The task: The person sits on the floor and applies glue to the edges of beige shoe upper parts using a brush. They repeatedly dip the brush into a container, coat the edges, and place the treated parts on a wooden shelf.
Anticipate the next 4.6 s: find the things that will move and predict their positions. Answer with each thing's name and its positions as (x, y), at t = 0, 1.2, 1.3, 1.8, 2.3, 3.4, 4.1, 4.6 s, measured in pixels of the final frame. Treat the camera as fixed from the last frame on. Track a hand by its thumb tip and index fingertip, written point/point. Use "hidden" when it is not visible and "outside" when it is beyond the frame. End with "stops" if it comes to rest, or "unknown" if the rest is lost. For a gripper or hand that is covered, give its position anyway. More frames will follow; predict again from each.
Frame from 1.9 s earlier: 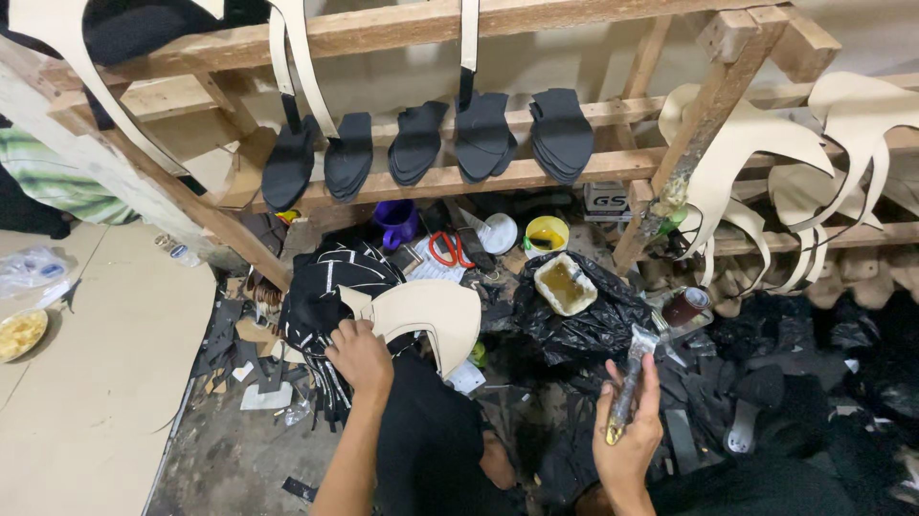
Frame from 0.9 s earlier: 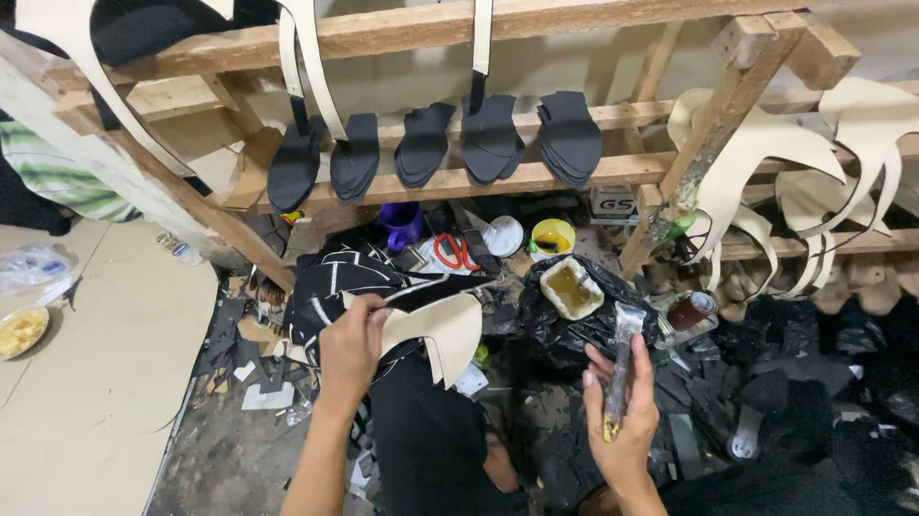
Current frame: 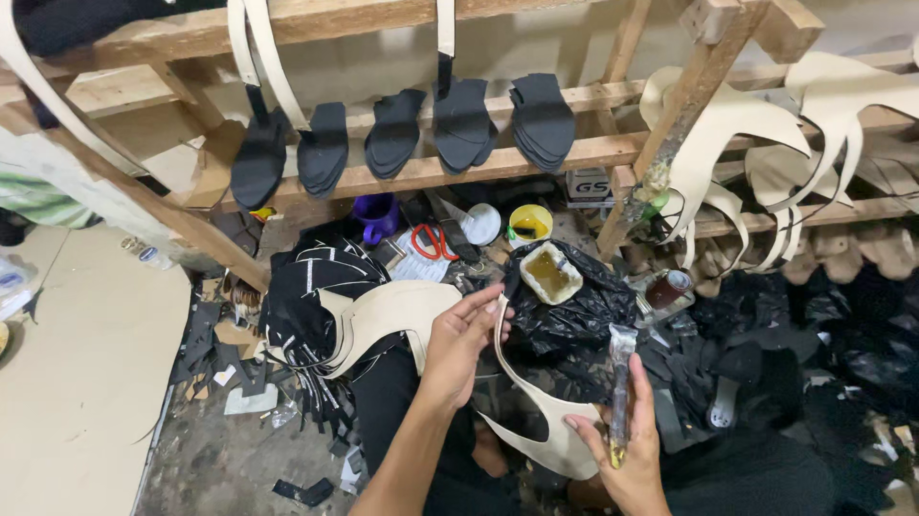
glue brush with yellow-tipped handle: (620, 394) (669, 293) (635, 309) (640, 301) (636, 315) (571, 278) (589, 280) (626, 294)
beige shoe upper piece: (554, 430) (536, 418) (536, 405) (535, 416) (525, 403) (530, 386) stops
left hand: (496, 310)/(506, 292) (553, 366)/(561, 338) (549, 366)/(557, 340) (548, 364)/(559, 337) (530, 348)/(558, 319) (519, 370)/(523, 349) (523, 355)/(523, 323) (531, 360)/(533, 323)
right hand: (573, 422)/(634, 360) (626, 305)/(620, 311) (618, 307)/(614, 312) (617, 300)/(614, 312) (612, 317)/(605, 303) (562, 287)/(566, 281) (578, 288)/(589, 288) (593, 303)/(589, 295)

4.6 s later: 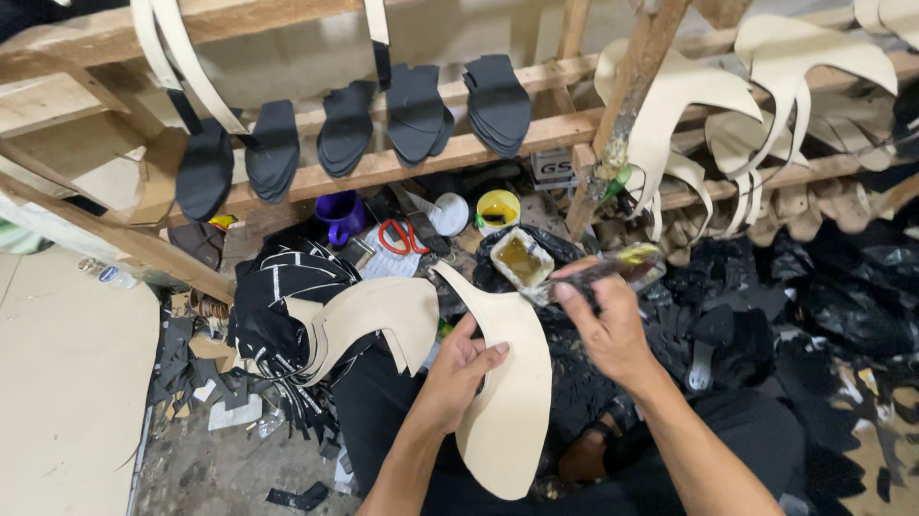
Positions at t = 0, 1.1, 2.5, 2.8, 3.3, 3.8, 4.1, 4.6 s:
glue brush with yellow-tipped handle: (595, 274) (592, 300) (623, 311) (610, 321) (599, 269) (551, 251) (572, 260) (617, 250)
beige shoe upper piece: (514, 376) (526, 372) (526, 320) (510, 310) (469, 284) (447, 265) (462, 271) (486, 281)
left hand: (507, 348)/(507, 310) (506, 336)/(502, 302) (522, 341)/(525, 316) (512, 332)/(513, 314) (474, 308)/(468, 286) (450, 296)/(460, 288) (475, 302)/(478, 288) (497, 312)/(499, 296)
right hand: (562, 286)/(559, 278) (566, 315)/(564, 303) (592, 315)/(590, 294) (591, 326)/(585, 306) (577, 282)/(575, 271) (540, 272)/(545, 270) (560, 271)/(569, 267) (583, 264)/(579, 250)

